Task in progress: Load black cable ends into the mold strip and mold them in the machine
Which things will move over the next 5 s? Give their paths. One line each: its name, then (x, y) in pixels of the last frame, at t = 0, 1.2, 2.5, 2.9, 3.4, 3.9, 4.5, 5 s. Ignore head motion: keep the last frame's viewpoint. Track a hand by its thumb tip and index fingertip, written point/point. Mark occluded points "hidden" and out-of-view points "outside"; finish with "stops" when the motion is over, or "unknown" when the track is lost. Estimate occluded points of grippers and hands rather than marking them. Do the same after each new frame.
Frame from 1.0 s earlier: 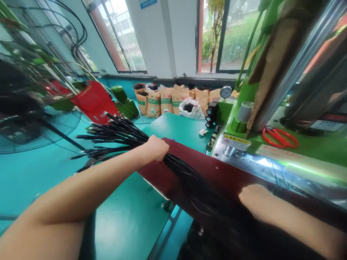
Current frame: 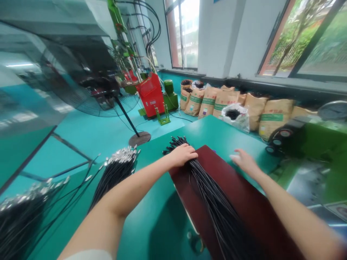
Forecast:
left hand: (186, 160)/(195, 158) outside (243, 240)/(280, 235) outside unknown

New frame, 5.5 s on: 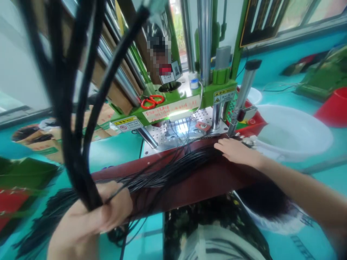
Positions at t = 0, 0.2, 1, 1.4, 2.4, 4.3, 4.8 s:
small bunch of black cables: (89, 194) (81, 209) (183, 203) (209, 214) (205, 201) (185, 182) (210, 179)
metal mold strip: hidden hidden hidden hidden hidden (207, 147) (214, 157)
left hand: (101, 218)/(102, 232) (103, 235)/(105, 247) (181, 231)/(175, 239) (202, 224)/(200, 229) (202, 229)/(205, 217) (193, 172)/(194, 176) (220, 177)/(220, 179)
right hand: (225, 149)/(215, 148) (224, 144)/(216, 144) (221, 187)/(215, 175) (222, 177)/(213, 164) (197, 183)/(188, 193) (220, 156)/(215, 151) (225, 166)/(219, 160)

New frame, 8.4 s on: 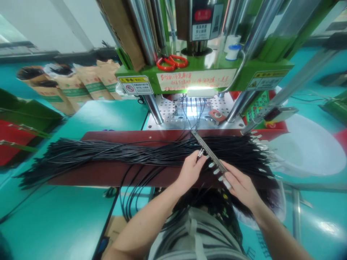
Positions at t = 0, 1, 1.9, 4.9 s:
small bunch of black cables: (200, 162) (202, 163) (205, 167) (211, 156)
metal mold strip: (210, 154) (214, 154) (214, 154) (227, 150)
left hand: (207, 156)/(203, 162) (204, 151)/(201, 158) (198, 148)/(194, 155) (198, 112)/(197, 117)

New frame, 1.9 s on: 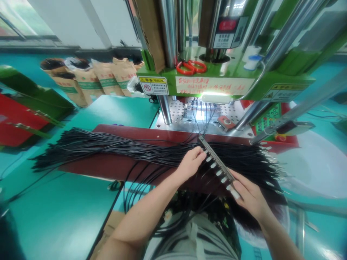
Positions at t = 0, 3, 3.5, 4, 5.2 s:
small bunch of black cables: (209, 173) (215, 163) stops
metal mold strip: (218, 161) (232, 158) stops
metal mold strip: (202, 103) hidden hidden hidden (201, 120)
small bunch of black cables: (200, 123) (201, 125) (199, 125) (203, 125) (195, 146)
left hand: (206, 153)/(201, 159) (207, 117)/(206, 122) (207, 114)/(209, 113) (208, 115)/(208, 120) (206, 147)/(203, 156)

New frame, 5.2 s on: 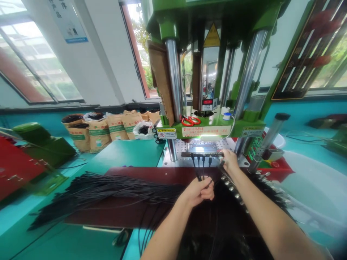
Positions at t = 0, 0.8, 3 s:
small bunch of black cables: (220, 199) (220, 199) (227, 204)
metal mold strip: (202, 155) (208, 159) (210, 154)
small bunch of black cables: (202, 177) (172, 165) (83, 180)
left hand: (210, 176)/(209, 185) (171, 159)/(177, 165) (86, 172)/(83, 177)
right hand: (222, 149)/(221, 151) (225, 161)/(227, 162) (225, 185)/(219, 174)

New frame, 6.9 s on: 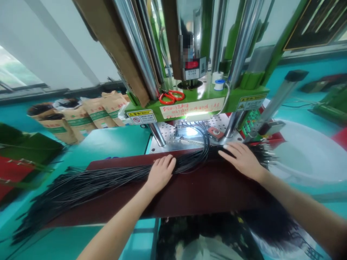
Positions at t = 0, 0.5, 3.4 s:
left hand: (169, 171)/(175, 160) (184, 178)/(183, 168) (187, 127)/(188, 126)
right hand: (232, 158)/(221, 153) (226, 163)/(218, 154) (202, 125)/(201, 126)

